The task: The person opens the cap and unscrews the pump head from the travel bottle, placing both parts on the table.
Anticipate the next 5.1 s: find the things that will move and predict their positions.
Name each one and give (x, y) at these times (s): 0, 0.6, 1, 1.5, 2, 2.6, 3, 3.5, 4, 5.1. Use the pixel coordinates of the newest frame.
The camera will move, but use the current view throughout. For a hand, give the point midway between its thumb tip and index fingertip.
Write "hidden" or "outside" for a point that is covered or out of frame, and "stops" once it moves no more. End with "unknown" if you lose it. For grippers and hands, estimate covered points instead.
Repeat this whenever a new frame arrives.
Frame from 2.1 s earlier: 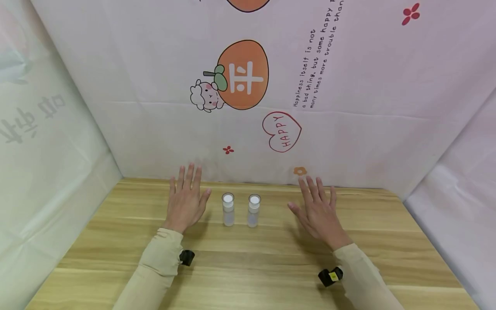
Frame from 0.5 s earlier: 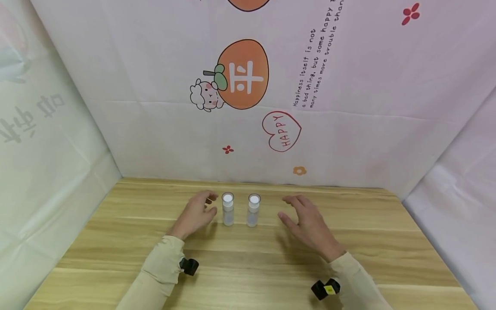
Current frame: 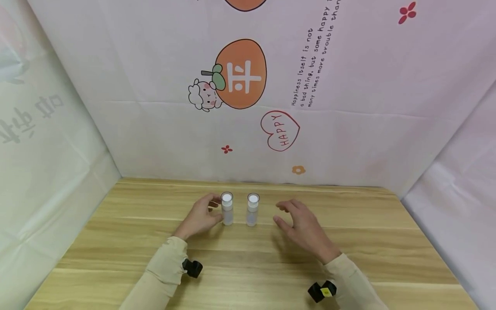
clear travel bottle: (228, 218) (228, 217) (227, 217) (225, 210) (229, 208) (235, 209) (237, 209) (238, 208) (241, 208) (244, 208)
clear plastic cap: (227, 201) (227, 200) (226, 200) (232, 198) (247, 201) (256, 207) (259, 210) (262, 211) (265, 208) (268, 207)
white pump head: (227, 204) (227, 203) (226, 204) (231, 201) (244, 202) (251, 207) (254, 210) (258, 211) (262, 208) (265, 207)
left hand: (228, 208) (234, 210) (234, 210) (235, 206) (244, 208) (249, 211) (250, 211) (252, 211) (254, 211) (256, 209)
right hand: (280, 213) (273, 219) (267, 223) (264, 220) (262, 211) (257, 210) (258, 213) (264, 213) (267, 210) (269, 208)

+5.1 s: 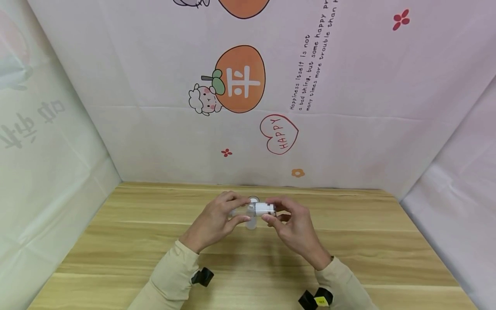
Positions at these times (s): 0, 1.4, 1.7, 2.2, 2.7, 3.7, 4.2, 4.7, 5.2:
clear travel bottle: (243, 210) (244, 210) (245, 213) (244, 214) (240, 215) (244, 223) stops
clear plastic cap: (267, 209) (269, 209) (270, 212) (272, 212) (282, 211) (308, 205) (314, 206) (320, 208) (324, 213)
white pump head: (264, 209) (265, 209) (266, 212) (265, 211) (260, 212) (264, 221) stops
left hand: (256, 211) (257, 211) (258, 215) (258, 216) (254, 218) (257, 225) stops
right hand: (268, 210) (270, 209) (270, 215) (271, 213) (278, 212) (301, 204) (308, 204) (316, 208) (322, 214)

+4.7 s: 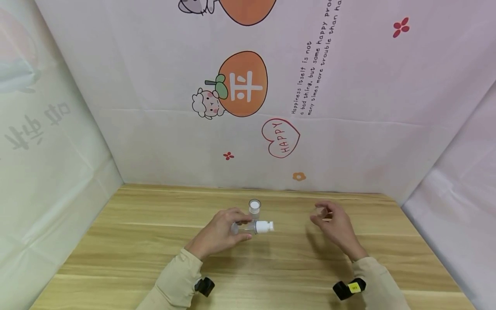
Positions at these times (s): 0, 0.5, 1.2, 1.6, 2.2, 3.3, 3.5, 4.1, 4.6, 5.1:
clear plastic cap: (321, 212) (325, 216) (331, 222) stops
right hand: (317, 211) (323, 217) (330, 222) (332, 222) (332, 222) (328, 213) (323, 213) (303, 216) (293, 221) (285, 226)

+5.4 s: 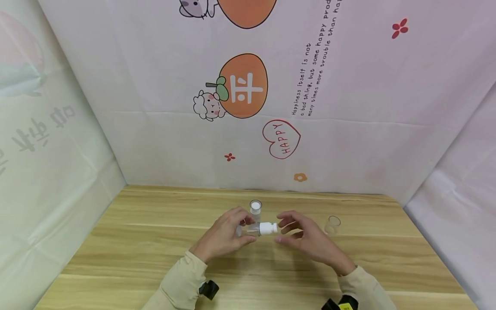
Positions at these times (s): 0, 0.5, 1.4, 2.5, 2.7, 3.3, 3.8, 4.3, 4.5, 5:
right hand: (281, 228) (276, 228) (270, 227) (270, 227) (270, 227) (270, 227) (271, 228) (271, 229) (270, 229) (270, 225)

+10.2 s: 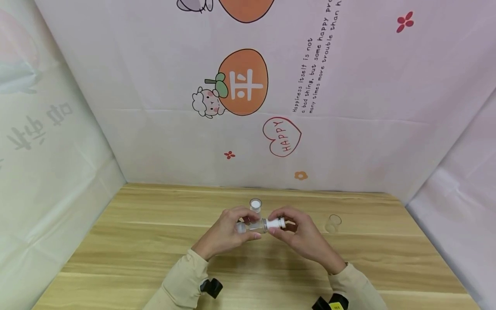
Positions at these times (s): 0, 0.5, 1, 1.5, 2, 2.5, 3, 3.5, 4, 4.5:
clear travel bottle: (251, 226) (251, 227) (250, 228) (248, 226) (247, 226) (247, 224) (246, 224) (246, 224) (244, 223) (233, 215)
white pump head: (276, 224) (278, 224) (283, 222) (285, 223) (286, 224) (279, 225) (275, 226) stops
left hand: (265, 229) (265, 229) (262, 229) (259, 227) (259, 227) (258, 226) (258, 225) (257, 225) (255, 224) (245, 214)
right hand: (273, 226) (276, 229) (281, 225) (282, 221) (285, 223) (278, 225) stops

